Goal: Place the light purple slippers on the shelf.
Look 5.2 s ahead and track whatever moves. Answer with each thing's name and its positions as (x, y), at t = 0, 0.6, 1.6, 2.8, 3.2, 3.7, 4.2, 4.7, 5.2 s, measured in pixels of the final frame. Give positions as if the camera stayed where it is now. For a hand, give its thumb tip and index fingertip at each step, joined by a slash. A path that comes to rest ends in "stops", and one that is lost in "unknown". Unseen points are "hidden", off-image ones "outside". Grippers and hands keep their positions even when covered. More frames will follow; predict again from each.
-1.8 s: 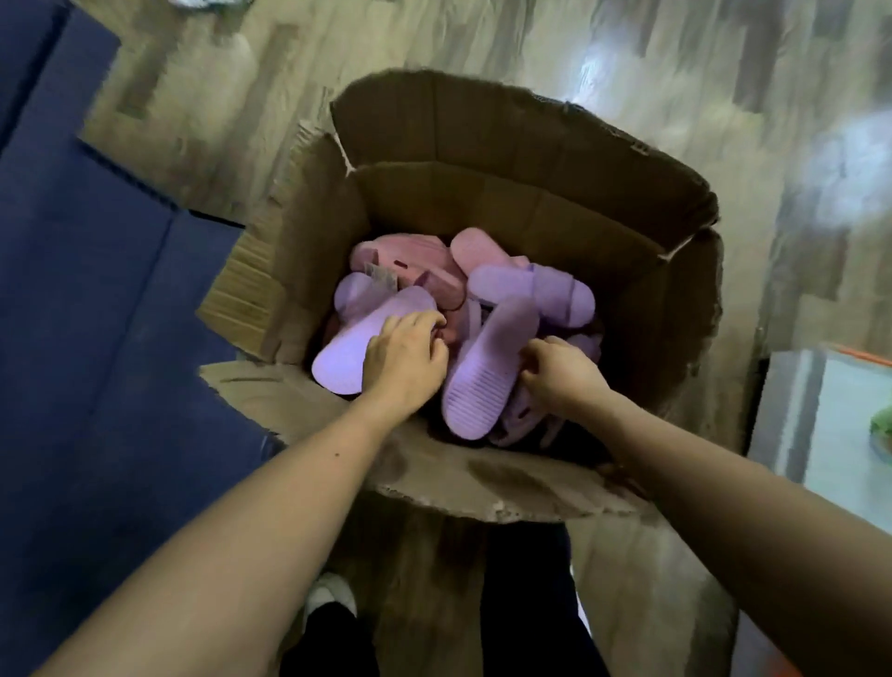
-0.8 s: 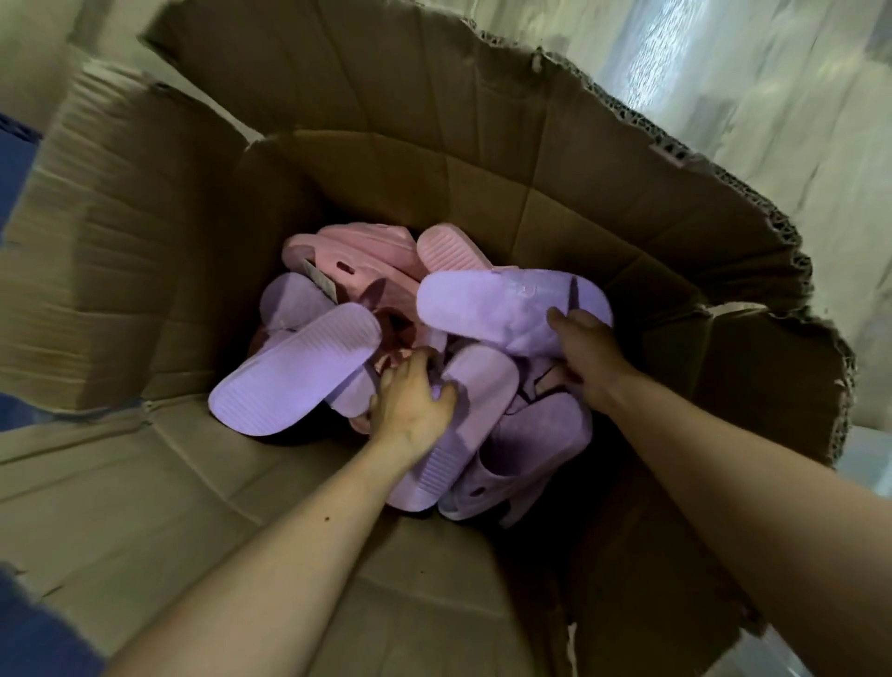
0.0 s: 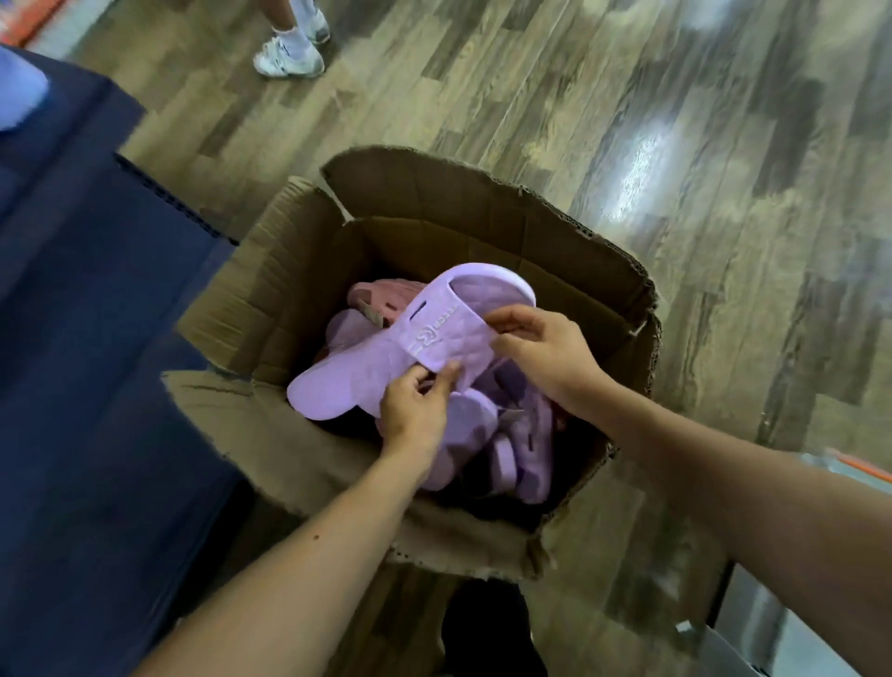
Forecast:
right hand: (492, 335)/(476, 319) (353, 485)/(354, 470) unknown

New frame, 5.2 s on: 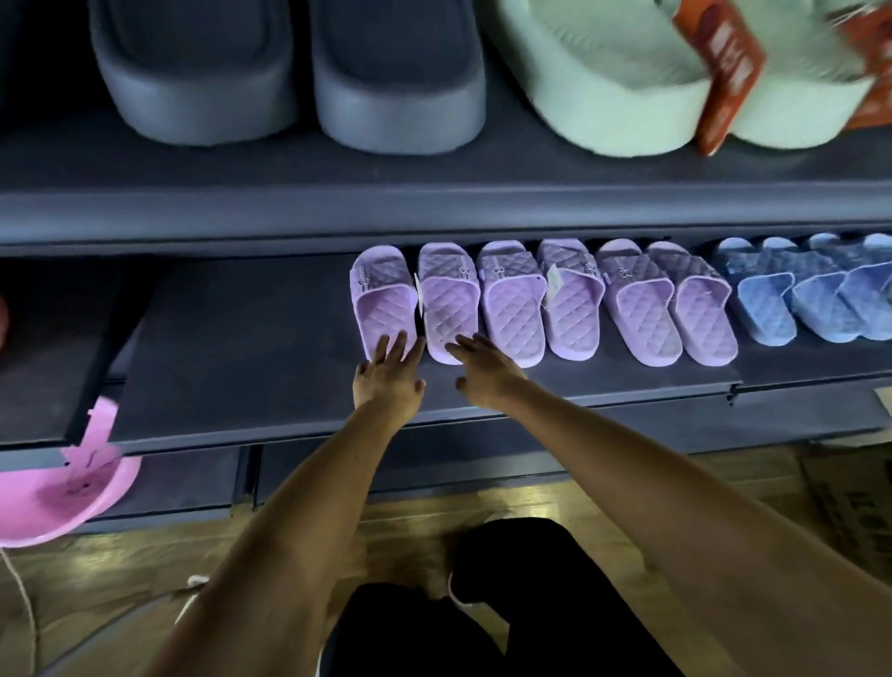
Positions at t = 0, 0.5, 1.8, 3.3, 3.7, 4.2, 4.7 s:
left hand: (421, 373)/(418, 327) (561, 393)/(559, 332) outside outside outside outside outside
right hand: (457, 375)/(447, 335) (598, 418)/(583, 373) outside outside outside outside outside

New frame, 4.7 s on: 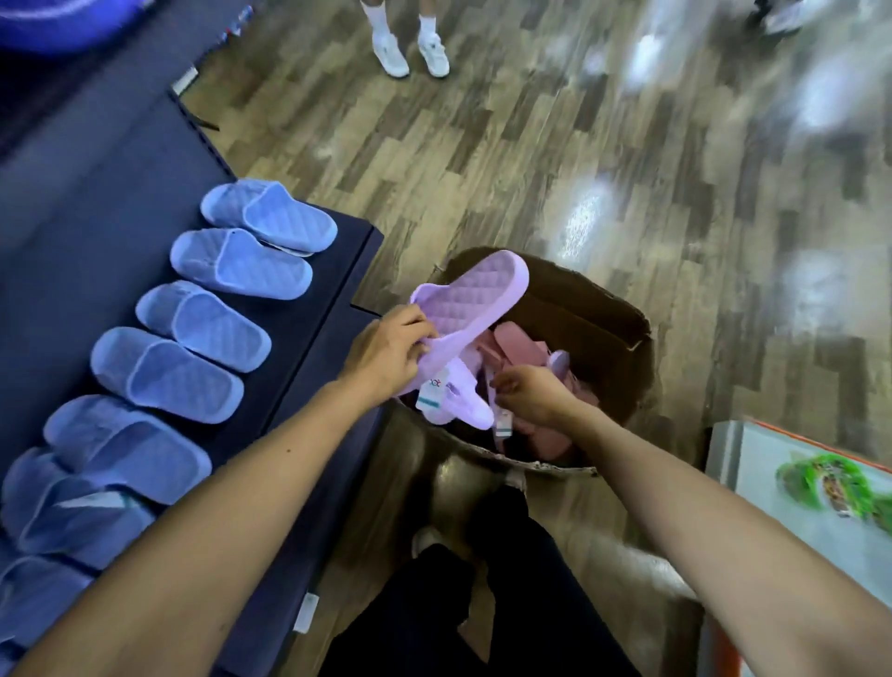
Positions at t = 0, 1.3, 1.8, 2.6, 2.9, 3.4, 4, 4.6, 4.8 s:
light purple slipper: (464, 310) (450, 192) (360, 331) outside hidden hidden hidden hidden hidden
light purple slipper: (454, 391) (480, 314) (395, 445) outside hidden hidden hidden hidden hidden
left hand: (416, 347)/(424, 348) (446, 232)/(418, 235) (379, 423)/(290, 378) outside unknown
right hand: (500, 395)/(492, 389) (444, 261)/(421, 247) (353, 356)/(331, 379) outside unknown

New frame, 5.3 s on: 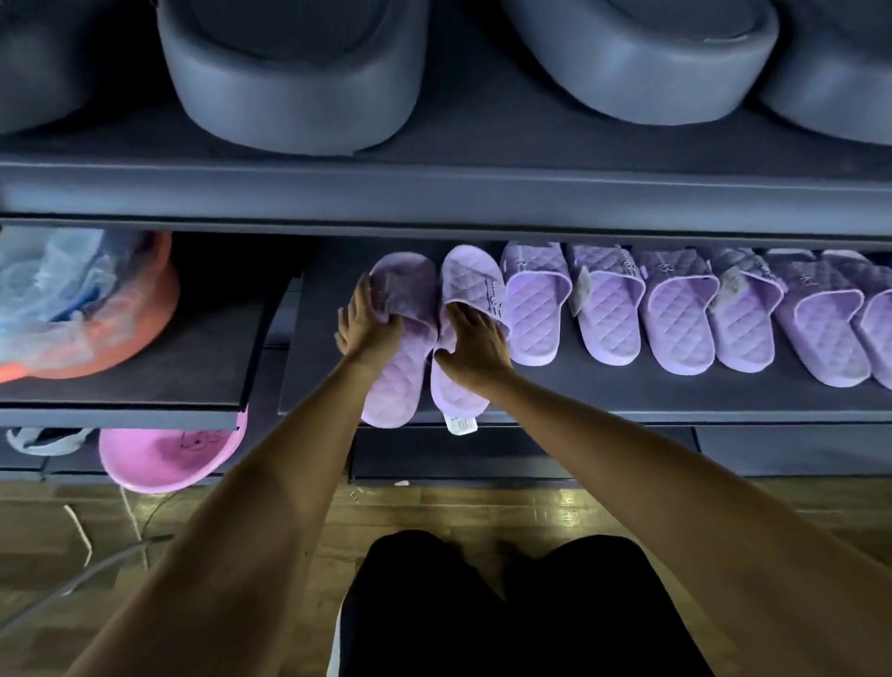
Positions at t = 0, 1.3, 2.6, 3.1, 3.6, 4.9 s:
light purple slipper: (470, 332) (474, 313) hidden hidden hidden hidden
light purple slipper: (399, 339) (407, 309) hidden hidden hidden hidden
left hand: (391, 316)/(367, 274) (451, 356)/(441, 318) unknown
right hand: (437, 346)/(444, 312) (510, 370)/(495, 332) outside outside outside outside

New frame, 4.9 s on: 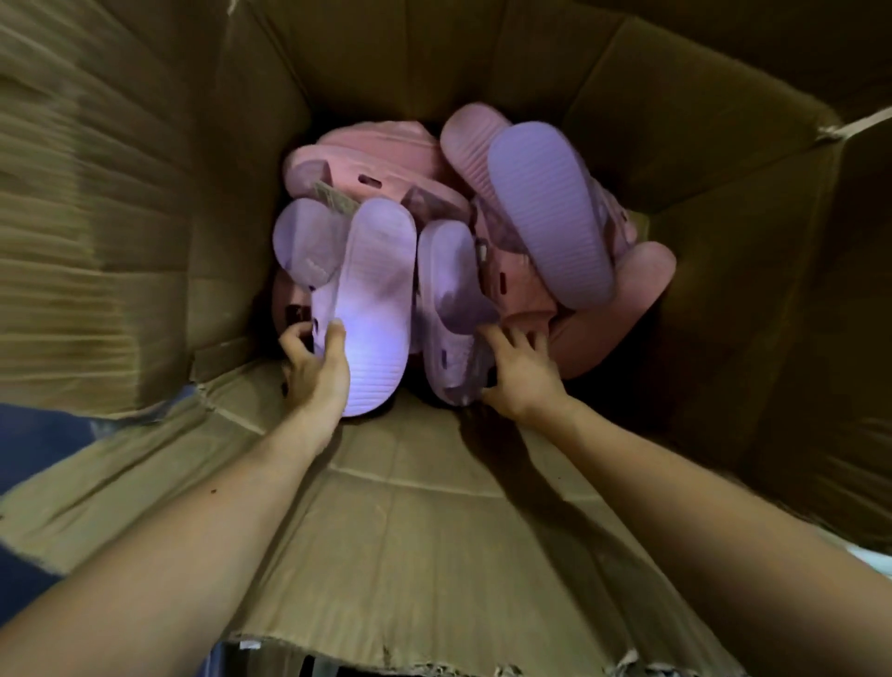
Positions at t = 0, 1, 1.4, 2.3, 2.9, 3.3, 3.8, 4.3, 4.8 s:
light purple slipper: (371, 306) (381, 330) (403, 330) (359, 346) hidden hidden hidden hidden hidden
light purple slipper: (454, 311) (544, 280) (650, 150) hidden hidden hidden hidden hidden hidden
left hand: (331, 321)/(311, 329) (358, 341)/(361, 336) (425, 391)/(405, 370) unknown
right hand: (479, 388)/(480, 321) (512, 290)/(510, 280) (600, 118)/(583, 150) unknown

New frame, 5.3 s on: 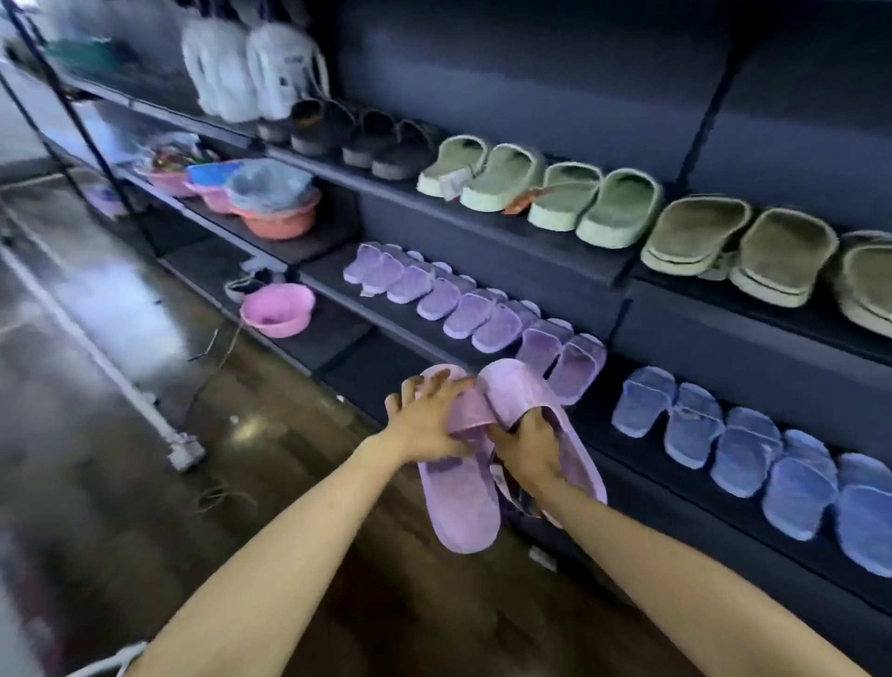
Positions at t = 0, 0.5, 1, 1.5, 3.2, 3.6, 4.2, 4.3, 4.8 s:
light purple slipper: (454, 458) (340, 354) (294, 278) (405, 308) (721, 590) (727, 603) (774, 615) (788, 621) (813, 634)
light purple slipper: (544, 436) (406, 344) (353, 284) (433, 336) (760, 635) (772, 642) (824, 652) (839, 660) (863, 671)
left hand: (475, 445)/(472, 378) (335, 331)/(336, 348) (316, 255)/(325, 279) (414, 313)/(422, 322) (733, 629)/(731, 600) (735, 633)/(739, 607) (770, 661)/(782, 637) (788, 670)/(787, 646) outside/(819, 663)
right hand: (486, 418)/(505, 422) (364, 330)/(388, 333) (317, 269)/(346, 280) (430, 335)/(420, 325) (747, 623)/(744, 620) (744, 630)/(750, 630) (805, 670)/(810, 646) (818, 676)/(824, 653) outside

